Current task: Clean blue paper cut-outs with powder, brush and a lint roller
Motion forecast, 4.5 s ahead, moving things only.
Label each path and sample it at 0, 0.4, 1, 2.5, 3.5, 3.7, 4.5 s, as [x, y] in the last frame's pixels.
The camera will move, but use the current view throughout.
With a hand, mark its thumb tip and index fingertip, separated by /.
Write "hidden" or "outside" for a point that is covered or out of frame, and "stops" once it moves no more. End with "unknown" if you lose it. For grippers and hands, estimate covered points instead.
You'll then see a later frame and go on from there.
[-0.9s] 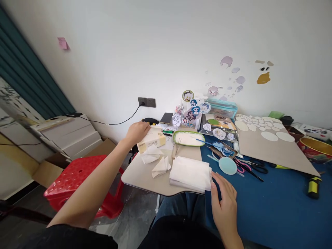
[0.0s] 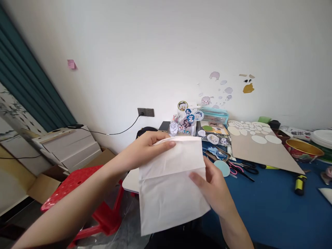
white folded tissue: [172, 183] [184, 184] [200, 216] [189, 174] [189, 169] [189, 172] [187, 174]
left hand: [176, 139]/[171, 149] [169, 166]/[167, 152] [181, 220]/[182, 202] [183, 159]/[183, 162] [188, 181]/[192, 169] [186, 182]/[190, 169] [175, 177]/[174, 170]
right hand: [190, 172]/[187, 158] [198, 171]/[194, 172] [213, 208]/[210, 205] [201, 168]/[208, 168] [191, 176]/[190, 165] [186, 179]/[190, 167] [203, 174]/[202, 166]

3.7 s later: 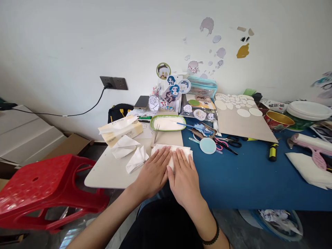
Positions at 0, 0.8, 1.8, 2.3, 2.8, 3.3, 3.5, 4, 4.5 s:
left hand: [169, 169]/[173, 154] [155, 167]/[153, 158] [161, 159]/[169, 154] [159, 159]/[163, 155] [158, 160]/[160, 151] [159, 160]/[164, 151] [160, 162]/[165, 151] [160, 162]/[169, 149] [158, 162]/[161, 151]
right hand: [168, 166]/[173, 152] [188, 157]/[186, 148] [172, 160]/[169, 153] [175, 163]/[173, 152] [175, 161]/[173, 151] [175, 159]/[172, 151] [175, 159]/[172, 150] [174, 159]/[173, 150] [178, 157]/[179, 149]

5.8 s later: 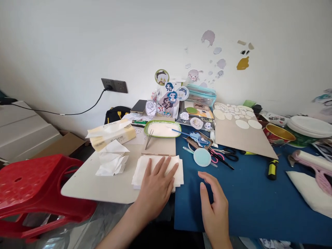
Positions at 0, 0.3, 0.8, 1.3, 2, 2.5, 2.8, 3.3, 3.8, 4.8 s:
light blue round paper cut-out: [202, 157] [202, 157] [202, 157] [200, 156] [185, 124] [169, 85] [153, 104] [152, 108] [158, 108] [157, 110]
left hand: [172, 175]/[180, 163] [174, 178]/[183, 165] [170, 196]/[182, 186] [149, 174]/[154, 169] [154, 117]/[160, 125] [153, 82]/[174, 101] [149, 84]/[168, 95] [145, 87]/[167, 95] [148, 89]/[168, 94] [149, 89]/[170, 91]
right hand: [203, 182]/[198, 173] [213, 162]/[212, 158] [211, 156]/[211, 159] [209, 155]/[209, 159] [196, 117]/[201, 127] [184, 95]/[178, 95] [173, 104]/[165, 108] [169, 111]/[163, 112] [171, 103]/[170, 100] [174, 107]/[171, 104]

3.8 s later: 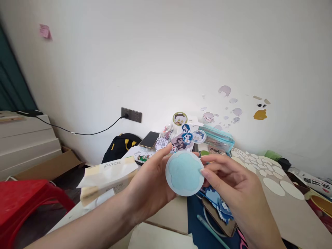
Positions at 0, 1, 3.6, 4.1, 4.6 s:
light blue round paper cut-out: [185, 173] [184, 176] [231, 192] [228, 191] [230, 189]
right hand: [203, 169]/[201, 163] [204, 174]/[202, 169] [239, 187]/[235, 187] [236, 190]/[233, 188] [239, 189]/[236, 187]

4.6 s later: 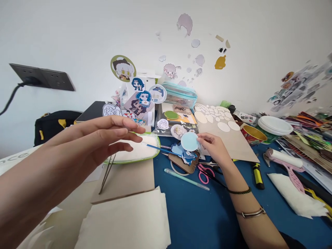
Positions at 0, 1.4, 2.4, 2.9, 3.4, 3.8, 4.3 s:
light blue round paper cut-out: [190, 141] [137, 180] hidden hidden hidden hidden hidden
right hand: [197, 139]/[196, 138] [162, 168]/[157, 168] unknown

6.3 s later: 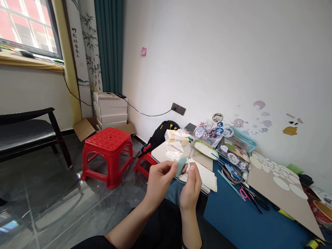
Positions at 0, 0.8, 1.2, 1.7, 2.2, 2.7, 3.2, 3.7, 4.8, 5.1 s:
light blue round paper cut-out: [181, 166] [184, 170] [182, 171] [180, 173] [182, 179] [180, 183] [182, 184] [181, 185] [178, 180] [179, 179]
left hand: [179, 163]/[183, 168] [184, 169]/[187, 166] [184, 166]/[188, 168] [180, 160]/[179, 173] [185, 166]/[187, 174] [185, 167]/[184, 179] [188, 171]/[188, 176] [189, 172]/[187, 177] [188, 170]/[180, 177] [186, 168]/[182, 174]
right hand: [193, 167]/[185, 177] [189, 163]/[186, 173] [184, 165]/[185, 176] [197, 168]/[188, 173] [190, 171]/[185, 168] [190, 181]/[186, 180] [192, 179]/[188, 174] [191, 184]/[186, 181] [188, 190]/[184, 186] [188, 184]/[194, 172]

